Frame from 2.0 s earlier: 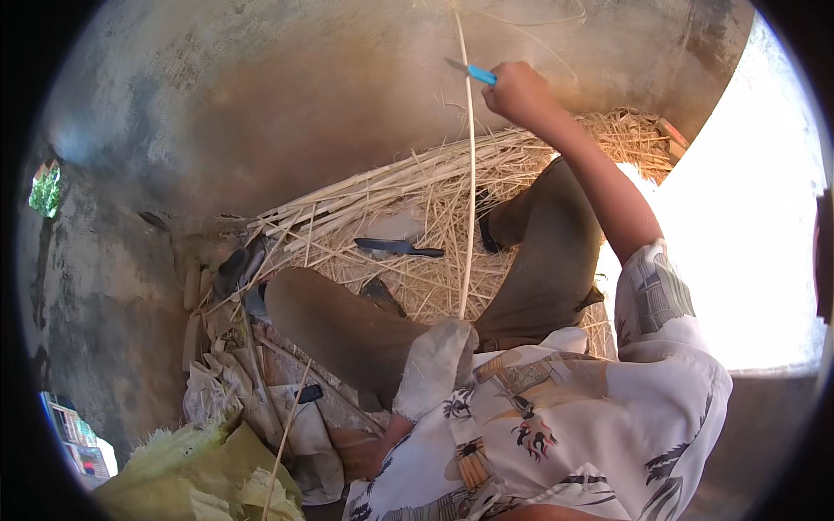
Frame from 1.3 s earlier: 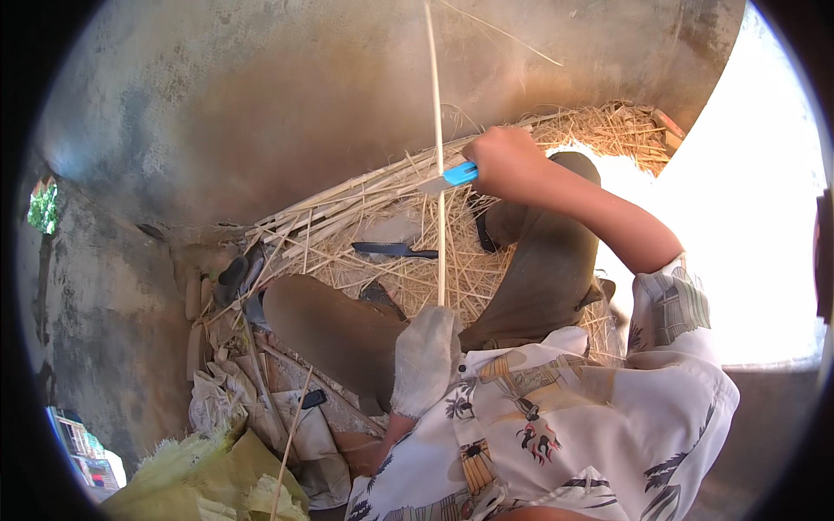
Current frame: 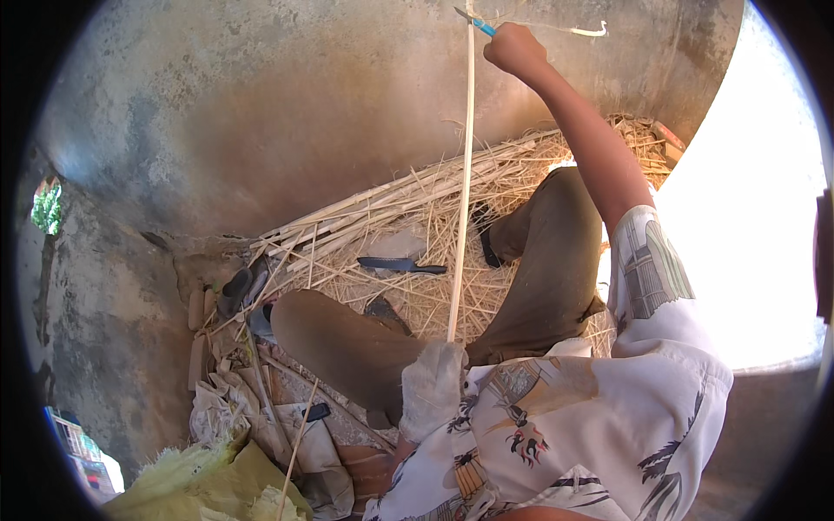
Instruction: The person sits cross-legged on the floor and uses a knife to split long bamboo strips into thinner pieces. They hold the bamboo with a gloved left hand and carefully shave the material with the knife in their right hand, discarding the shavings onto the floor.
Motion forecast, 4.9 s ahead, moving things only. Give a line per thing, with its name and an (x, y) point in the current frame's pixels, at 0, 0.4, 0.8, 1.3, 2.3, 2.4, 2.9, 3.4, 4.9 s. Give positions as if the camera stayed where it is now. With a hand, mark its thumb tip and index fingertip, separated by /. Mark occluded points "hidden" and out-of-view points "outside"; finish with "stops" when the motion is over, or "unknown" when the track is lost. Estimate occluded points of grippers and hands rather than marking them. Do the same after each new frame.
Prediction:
long bamboo strip: (467, 182) (422, 176) (473, 183) (415, 211) (244, 233) (260, 216) (304, 231) (331, 220) (333, 227)
blue utility knife: (486, 29) (429, 249) (500, 25) (465, 145) (380, 244) (402, 275) (395, 272) stops
black kitchen knife: (401, 266) (401, 266) (401, 266) (401, 266) (401, 266) (401, 266) (387, 262) (427, 243) (368, 242)
left hand: (458, 360)/(457, 357) (439, 325)/(436, 320) (461, 357)/(459, 356) (392, 360)/(400, 377) (182, 224)/(227, 197) (204, 204)/(253, 184) (226, 195)/(269, 180) (251, 180)/(275, 171) (257, 167)/(284, 175)
right hand: (495, 48)/(501, 50) (463, 226)/(465, 224) (496, 47)/(507, 46) (451, 107)/(437, 128) (384, 259)/(399, 269) (434, 310)/(448, 299) (433, 283)/(435, 271) (454, 263)/(464, 278) (397, 265)/(409, 275)

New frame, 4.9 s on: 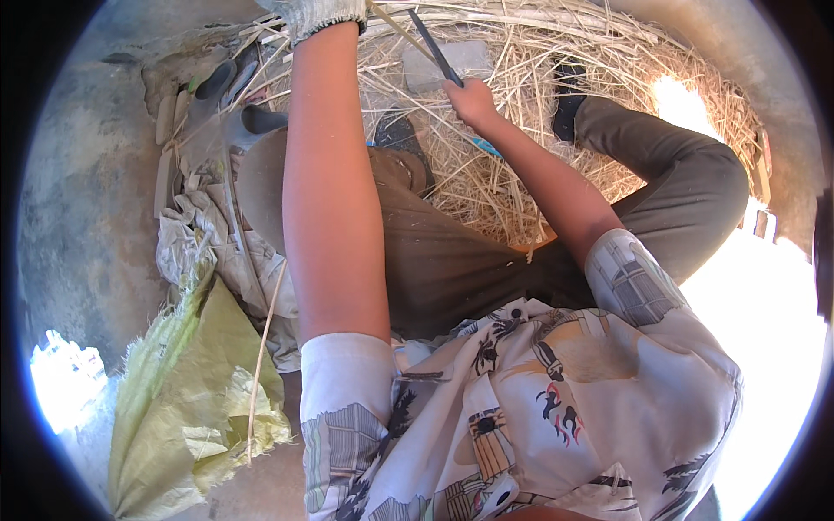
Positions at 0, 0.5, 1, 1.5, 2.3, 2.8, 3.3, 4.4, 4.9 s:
long bamboo strip: (384, 18) (385, 19) (377, 23) (370, 13) (375, 10) (362, 15) (362, 17) outside outside
blue utility knife: (487, 147) (487, 147) (487, 147) (487, 147) (487, 147) (487, 147) (487, 147) (573, 115) (709, 68)
black kitchen knife: (439, 57) (457, 57) (485, 46) (460, 61) (464, 77) (484, 92) (474, 67) (632, 212) (632, 212)
left hand: outside outside outside outside outside outside outside outside (170, 9)/outside
right hand: (445, 83)/(454, 99) (459, 81)/(466, 106) (473, 60)/(468, 79) (451, 83)/(455, 100) (459, 98)/(468, 107) (472, 115)/(482, 127) (489, 95)/(493, 90) (513, 83)/(520, 80) (520, 38)/(545, 16)

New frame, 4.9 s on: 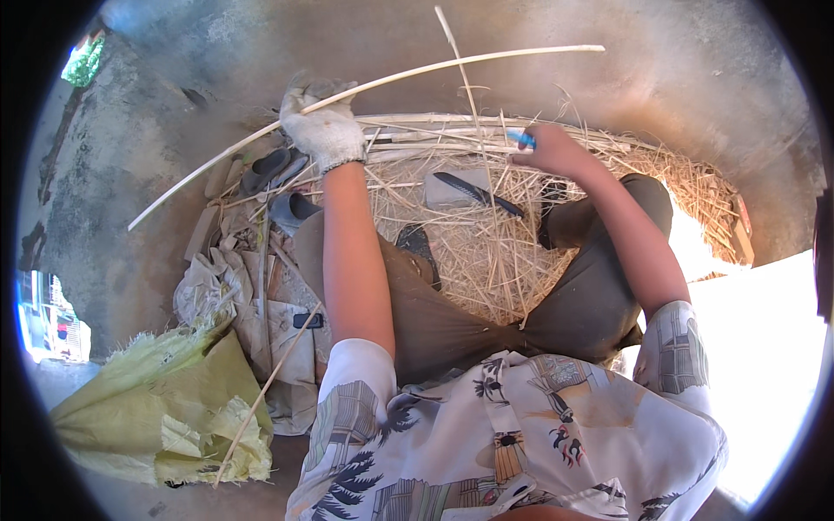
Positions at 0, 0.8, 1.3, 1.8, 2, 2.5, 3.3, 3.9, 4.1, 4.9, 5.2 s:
long bamboo strip: (354, 91) (460, 148) (512, 190) (442, 205) (434, 202) (428, 185) (504, 129) (553, 144) (557, 149) (475, 205) (493, 206)
blue utility knife: (524, 139) (613, 91) (588, 121) (559, 142) (511, 177) (469, 226) (584, 81) (653, 41) (681, 39) (560, 314) (522, 326)
left hand: (289, 91)/(304, 72) (531, 232)/(533, 196) (497, 297)/(477, 281) (444, 272)/(454, 263) (441, 263)/(448, 260) (435, 252)/(437, 255) (475, 275)/(464, 266) (467, 340)/(466, 327) (444, 355)/(442, 343) (452, 293)/(466, 293) (475, 293)/(480, 297)
right hand: (502, 161)/(523, 143) (596, 52)/(589, 59) (563, 46)/(563, 59) (516, 84)/(513, 91) (473, 151)/(479, 145) (466, 177)/(470, 172) (551, 74)/(551, 78) (635, 47)/(633, 51) (664, 46)/(663, 48) (520, 218)/(530, 219) (504, 239)/(505, 233)

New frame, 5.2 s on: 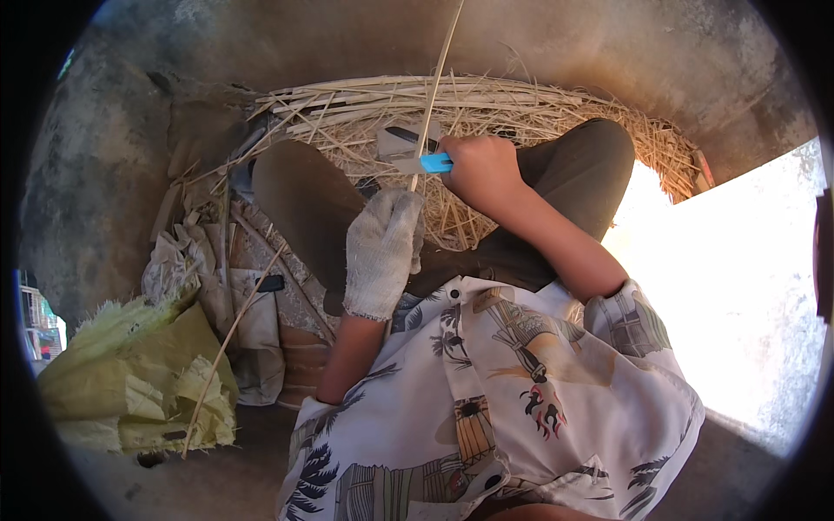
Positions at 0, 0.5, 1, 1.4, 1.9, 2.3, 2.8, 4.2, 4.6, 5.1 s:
long bamboo strip: (429, 117) (436, 101) (455, 84) (513, 94) (514, 88) (517, 92) (503, 111) (503, 122) (461, 97) (503, 107)
blue utility knife: (440, 163) (443, 165) (462, 131) (561, 45) (570, 42) (568, 50) (552, 78) (596, 32) (467, 166) (539, 53)
left hand: (416, 199)/(423, 207) (417, 206)/(419, 212) (423, 209)/(420, 206) (438, 234)/(435, 226) (435, 245)/(432, 231) (422, 263)/(422, 254) (400, 286)/(400, 279) (394, 304)/(396, 301) (425, 207)/(437, 223) (448, 241)/(451, 251)
right hand: (447, 160)/(448, 156) (456, 159)/(461, 157) (474, 132)/(476, 131) (563, 61)/(565, 64) (571, 60)/(573, 59) (573, 64)/(574, 66) (562, 88)/(562, 91) (589, 50)/(596, 58) (487, 166)/(494, 165) (543, 73)/(545, 78)

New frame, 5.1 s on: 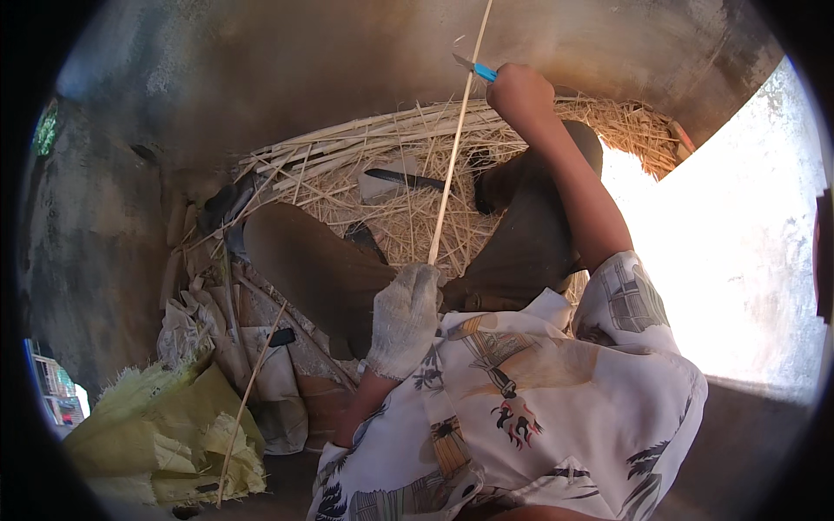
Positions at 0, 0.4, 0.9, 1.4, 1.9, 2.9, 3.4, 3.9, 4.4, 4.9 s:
long bamboo strip: (457, 137) (455, 119) (428, 118) (440, 117) (449, 138) (442, 177) (433, 166) (422, 172) (421, 188) (424, 201)
blue utility knife: (486, 73) (472, 120) (447, 131) (469, 68) (508, 27) (515, 68) (492, 77) (469, 92) (477, 96) (476, 104)
left hand: (429, 275)/(436, 284) (427, 273)/(431, 280) (419, 275)/(417, 265) (411, 299)/(414, 291) (401, 322)/(405, 316) (379, 351)/(380, 357) (396, 302)/(403, 311) (422, 195)/(431, 204) (419, 153)/(437, 160) (426, 157)/(441, 167)
right hand: (494, 92)/(497, 96) (493, 128)/(497, 130) (471, 125)/(475, 126) (487, 75)/(488, 80) (525, 39)/(525, 43) (504, 20)/(485, 30) (467, 51)/(449, 74) (430, 91)/(427, 105) (445, 98)/(440, 109) (451, 99)/(457, 87)

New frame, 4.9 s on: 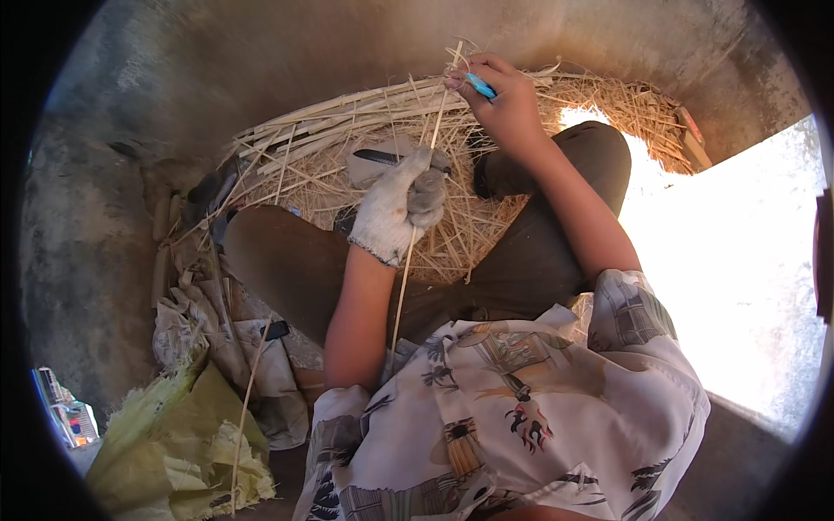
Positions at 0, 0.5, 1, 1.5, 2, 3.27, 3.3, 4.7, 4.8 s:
blue utility knife: (482, 87) (508, 89) (506, 89) (461, 99) (467, 92) (466, 90) (470, 74) (463, 98) (451, 99)
left hand: (423, 150)/(440, 162) (428, 154)/(442, 173) (436, 158)/(454, 173) (436, 127)/(449, 138) (426, 136)/(442, 148) (443, 155)/(437, 150) (446, 156)/(439, 151) (435, 132)/(450, 145) (429, 141)/(434, 147)
right hand: (452, 81)/(459, 66) (497, 100)/(515, 82) (473, 72)/(464, 82) (469, 96)/(472, 98) (456, 117)/(473, 113) (472, 85)/(480, 84) (478, 80)/(486, 80) (458, 97)/(471, 98) (448, 102)/(459, 99)

